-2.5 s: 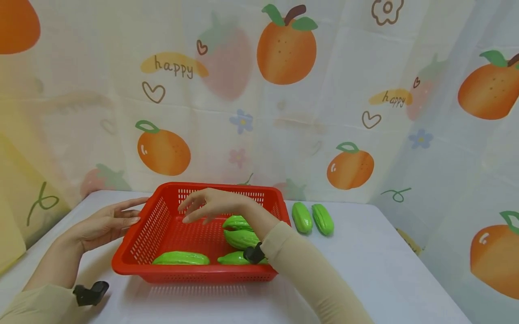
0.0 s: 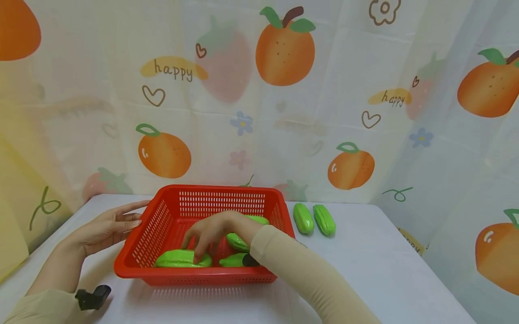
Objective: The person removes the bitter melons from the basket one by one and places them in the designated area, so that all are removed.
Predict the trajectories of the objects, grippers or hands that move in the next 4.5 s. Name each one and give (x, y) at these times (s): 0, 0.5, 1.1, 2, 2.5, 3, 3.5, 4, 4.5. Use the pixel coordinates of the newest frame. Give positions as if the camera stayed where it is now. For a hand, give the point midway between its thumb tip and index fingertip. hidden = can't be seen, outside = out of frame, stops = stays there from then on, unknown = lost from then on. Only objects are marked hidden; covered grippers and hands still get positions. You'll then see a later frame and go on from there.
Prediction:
green bitter melon: (183, 259) (185, 254) (194, 234) (220, 204) (233, 198) (234, 200) (239, 196) (265, 186) (310, 189)
right hand: (185, 256) (187, 248) (195, 230) (222, 201) (235, 195) (237, 196) (242, 193) (268, 185) (311, 188)

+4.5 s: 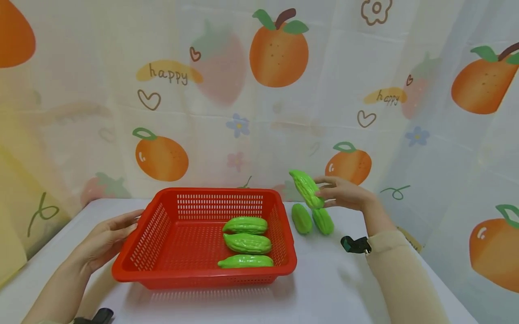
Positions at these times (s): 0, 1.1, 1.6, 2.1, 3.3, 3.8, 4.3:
green bitter melon: (307, 189) (342, 209) (341, 216) stops
right hand: (307, 188) (341, 210) (341, 216) (341, 218) (350, 207) (341, 187) (321, 176)

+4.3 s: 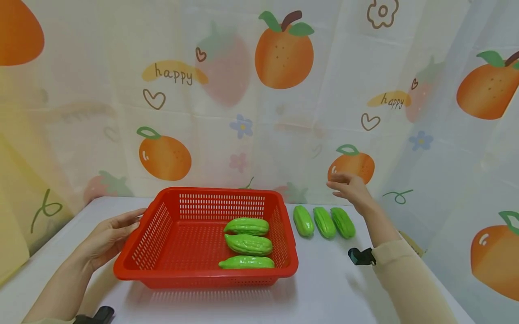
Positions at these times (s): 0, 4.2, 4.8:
right hand: (323, 178) (241, 223) (242, 224)

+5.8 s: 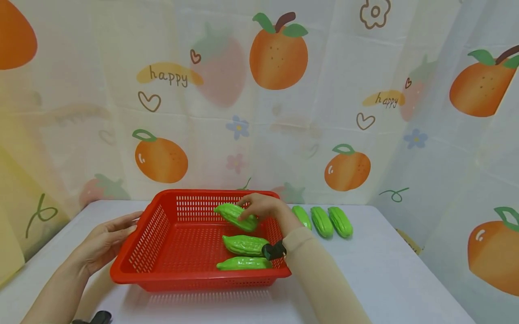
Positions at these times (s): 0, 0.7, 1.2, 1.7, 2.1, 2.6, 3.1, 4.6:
green bitter melon: (236, 217) (241, 191) (258, 178) (278, 179) (293, 184) (304, 198) (311, 226) (318, 259)
right hand: (233, 213) (238, 185) (256, 173) (276, 174) (291, 178) (302, 193) (305, 220) (311, 247)

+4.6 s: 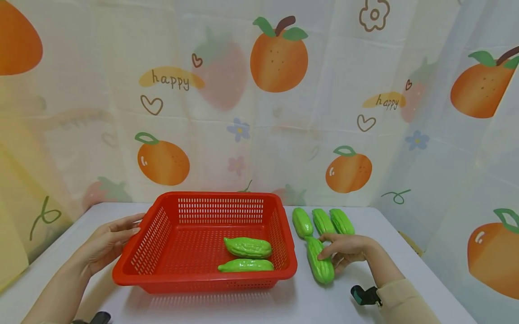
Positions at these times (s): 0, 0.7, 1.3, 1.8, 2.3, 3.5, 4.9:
right hand: (312, 248) (311, 250) (314, 244) (310, 213) (293, 208) (251, 194) (228, 221)

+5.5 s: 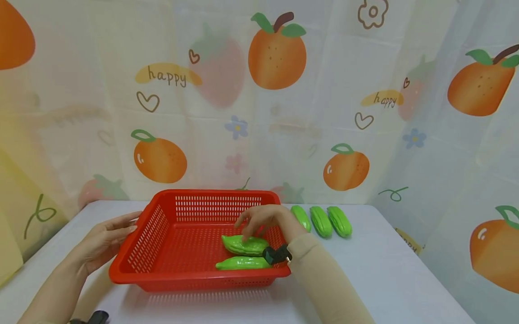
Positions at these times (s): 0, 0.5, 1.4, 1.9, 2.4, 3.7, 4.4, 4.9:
green bitter melon: (245, 246) (245, 245) (245, 245) (241, 240) (236, 225) (241, 197) (259, 192) (280, 198)
right hand: (234, 234) (236, 242) (239, 244) (234, 237) (228, 223) (233, 195) (251, 186) (271, 190)

